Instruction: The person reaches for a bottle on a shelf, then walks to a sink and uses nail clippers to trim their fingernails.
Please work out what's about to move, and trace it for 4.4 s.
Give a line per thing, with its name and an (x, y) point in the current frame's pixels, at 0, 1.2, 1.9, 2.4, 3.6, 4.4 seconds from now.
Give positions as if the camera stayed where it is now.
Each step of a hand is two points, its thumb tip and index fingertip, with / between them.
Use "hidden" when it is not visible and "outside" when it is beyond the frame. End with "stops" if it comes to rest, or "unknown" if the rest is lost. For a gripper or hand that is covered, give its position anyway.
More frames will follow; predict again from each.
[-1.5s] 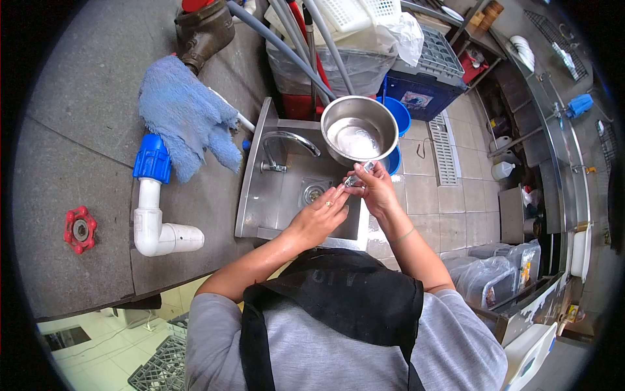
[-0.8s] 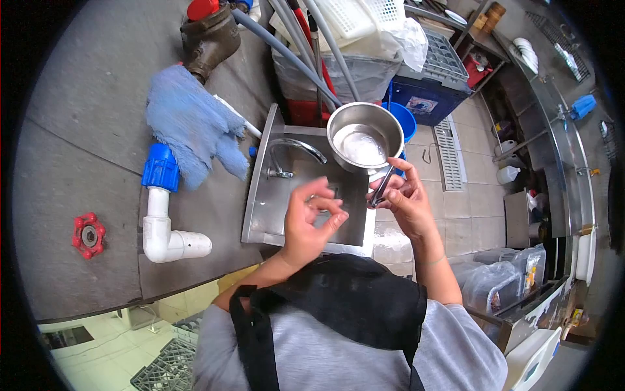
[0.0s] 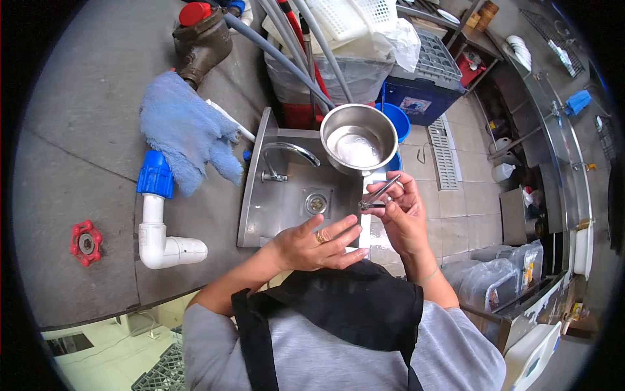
left hand: (347, 246)/(363, 248) (344, 249)/(362, 237) (345, 248)/(361, 235) (348, 248)/(366, 237) (351, 248)/(362, 233) (350, 247)/(356, 232)
right hand: (390, 204)/(389, 174) (375, 213)/(379, 177) (375, 212)/(379, 176) (375, 211)/(382, 177) (388, 200)/(392, 170) (363, 205)/(359, 215)

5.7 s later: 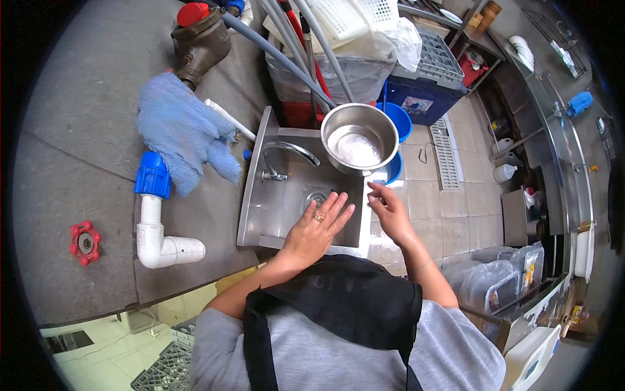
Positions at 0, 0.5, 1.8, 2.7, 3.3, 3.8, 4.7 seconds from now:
metal nail clippers: (381, 200) (369, 189) (362, 191) stops
left hand: (334, 229)/(351, 206) (344, 233)/(354, 207) (341, 238)/(350, 209) (322, 227)/(338, 211) (320, 226)/(337, 212) (319, 226)/(336, 212) (326, 229)/(336, 213)
right hand: (369, 198)/(368, 182) (384, 184)/(377, 177) (368, 184)/(370, 181) (355, 181)/(363, 184) (350, 188)/(364, 183) (350, 189)/(362, 184) (355, 184)/(364, 181)

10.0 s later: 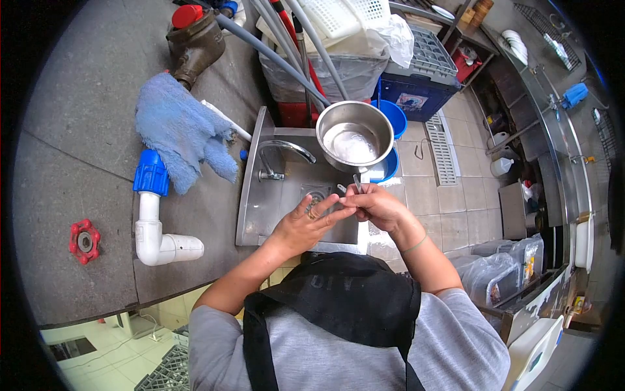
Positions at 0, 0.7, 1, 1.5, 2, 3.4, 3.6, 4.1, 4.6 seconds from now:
metal nail clippers: (353, 191) (354, 188) (369, 194) (351, 180) (359, 187) (361, 183) stops
left hand: (329, 221)/(343, 207) (334, 221)/(348, 206) (327, 223)/(340, 197) (333, 224)/(344, 200) (336, 223)/(349, 198) (352, 233)/(359, 221) (350, 229)/(356, 214) stops
right hand: (342, 196)/(352, 202) (348, 185)/(348, 200) (361, 178)/(353, 188) (338, 183)/(337, 191) (354, 176)/(342, 189) (349, 193)/(342, 191) (348, 195)/(343, 190) (351, 193)/(343, 189) (352, 190)/(343, 187)

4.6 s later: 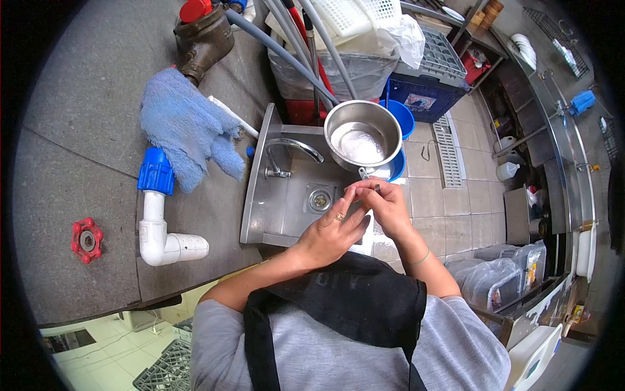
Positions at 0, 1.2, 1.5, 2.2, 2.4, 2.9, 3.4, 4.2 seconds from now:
metal nail clippers: (371, 184) (372, 183) (372, 183) (376, 183) (387, 178) (385, 204) (373, 219) (369, 214)
left hand: (358, 231)/(363, 216) (359, 232)/(365, 217) (360, 232)/(365, 216) (360, 234)/(368, 221) (344, 223)/(334, 217) (334, 223)/(300, 247) (338, 216)/(306, 227) (337, 214)/(321, 223)
right hand: (360, 192)/(351, 189) (359, 197)/(352, 191) (359, 197)/(351, 189) (367, 191)/(356, 188) (379, 184)/(370, 168) (376, 233)/(402, 186) (358, 237)/(391, 215) (353, 231)/(387, 208)

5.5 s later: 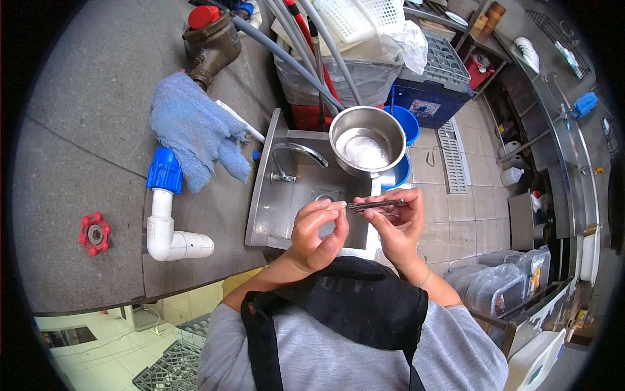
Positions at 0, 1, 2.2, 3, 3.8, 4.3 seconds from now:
metal nail clippers: (375, 205) (374, 208) (379, 194) (388, 194) (385, 189) (380, 197)
left hand: (341, 214)/(337, 234) (342, 217)/(344, 238) (327, 218)/(314, 240) (346, 227)/(371, 220) (352, 223)/(349, 191) (341, 214)/(355, 199)
right hand: (366, 213)/(391, 198) (362, 221)/(390, 200) (364, 206)/(390, 183) (373, 193)/(365, 188) (395, 187)/(396, 173) (397, 184)/(388, 183)

